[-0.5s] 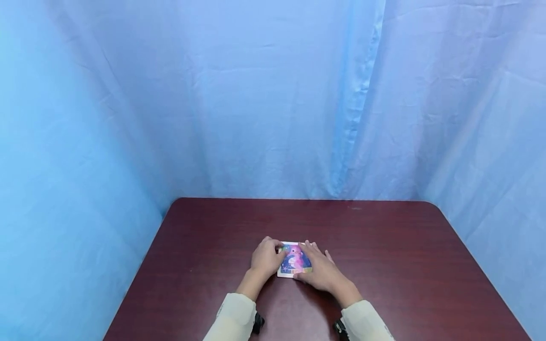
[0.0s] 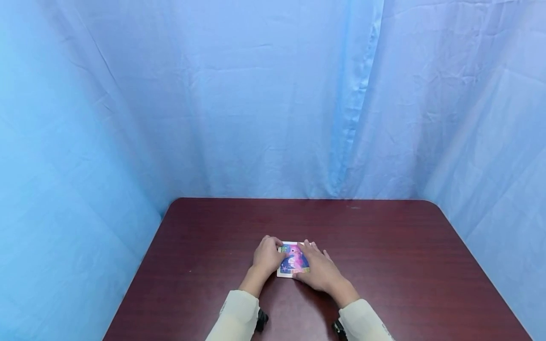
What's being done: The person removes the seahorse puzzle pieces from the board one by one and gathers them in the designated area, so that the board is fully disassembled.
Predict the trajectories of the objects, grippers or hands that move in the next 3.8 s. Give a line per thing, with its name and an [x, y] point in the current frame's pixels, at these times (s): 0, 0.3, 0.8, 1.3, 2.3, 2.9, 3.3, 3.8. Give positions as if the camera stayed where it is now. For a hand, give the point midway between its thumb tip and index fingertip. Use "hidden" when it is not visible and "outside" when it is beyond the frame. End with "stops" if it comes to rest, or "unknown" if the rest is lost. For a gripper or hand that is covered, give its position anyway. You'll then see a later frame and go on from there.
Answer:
blue-green corner puzzle piece: [286, 249] [286, 249] [287, 250] [286, 247] [268, 244] [244, 246] [239, 246] [238, 246]
left hand: [289, 248] [290, 248] [290, 249] [288, 247] [270, 242] [249, 242] [241, 241] [241, 241]

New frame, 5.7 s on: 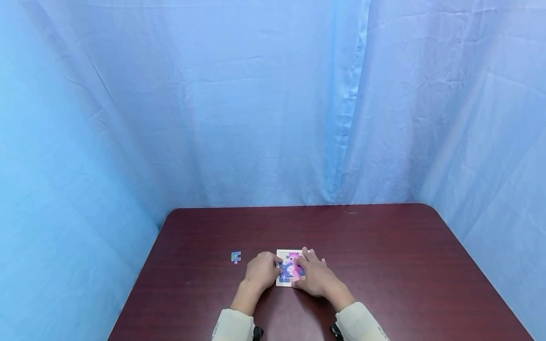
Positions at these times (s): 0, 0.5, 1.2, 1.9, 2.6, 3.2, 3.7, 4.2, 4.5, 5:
blue and white edge puzzle piece: [286, 267] [285, 266] [285, 266] [285, 268] [286, 270] [277, 267] [262, 267] [243, 273] [238, 272] [237, 269]
left hand: [286, 264] [285, 262] [285, 262] [284, 267] [284, 269] [278, 267] [263, 264] [246, 268] [241, 267] [239, 263]

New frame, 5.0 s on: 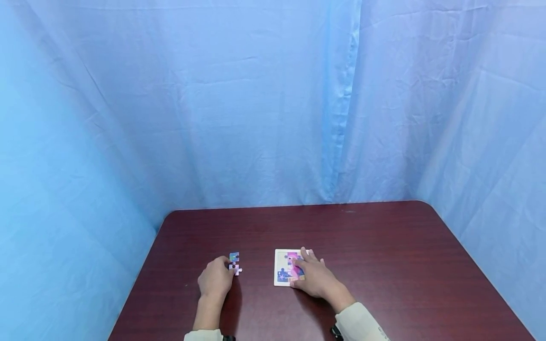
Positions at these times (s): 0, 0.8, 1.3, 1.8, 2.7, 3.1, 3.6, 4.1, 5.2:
left hand: [237, 264] [262, 268] [283, 272] [286, 274] [285, 274] [286, 275] [286, 274] [288, 272] [291, 274]

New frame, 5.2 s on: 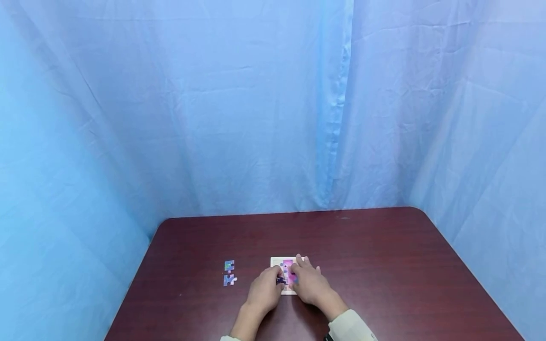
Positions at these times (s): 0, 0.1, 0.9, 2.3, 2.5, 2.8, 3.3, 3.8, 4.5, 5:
dark blue corner puzzle piece: [281, 280] [281, 281] [270, 286] [231, 296] stops
left hand: [287, 281] [287, 282] [279, 290] [233, 293] [231, 292] [230, 290] [227, 292] [229, 292] [269, 291] [284, 277]

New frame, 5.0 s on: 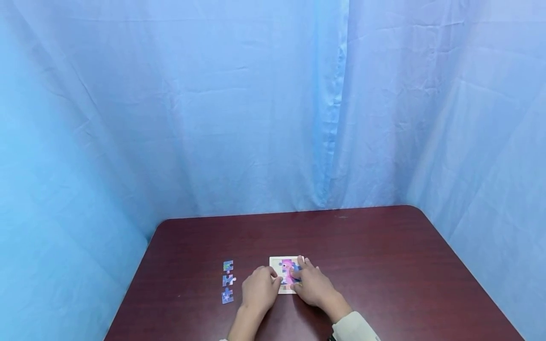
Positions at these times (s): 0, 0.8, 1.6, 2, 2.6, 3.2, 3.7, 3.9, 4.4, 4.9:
pink seahorse head puzzle piece: [287, 263] [287, 263] [286, 263] [287, 262] [288, 260] [288, 257] [278, 256] [274, 257] [257, 258] [241, 260]
left hand: [283, 277] [286, 269] [285, 263] [284, 262] [286, 260] [289, 257] [279, 257] [274, 258] [258, 258] [239, 257]

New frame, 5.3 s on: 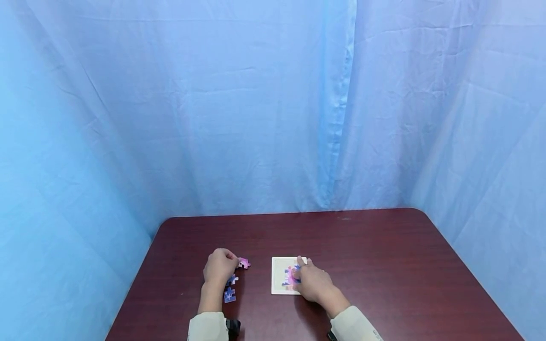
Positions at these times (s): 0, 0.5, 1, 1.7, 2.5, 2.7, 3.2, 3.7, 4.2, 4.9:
pink seahorse body puzzle piece: [290, 276] [290, 276] [290, 276] [290, 276] [292, 274] [292, 274] [291, 274] [292, 275] [281, 273] [254, 277]
left hand: [241, 260] [243, 260] [243, 261] [278, 270] [292, 275] [291, 274] [291, 274] [292, 272] [284, 271] [258, 273]

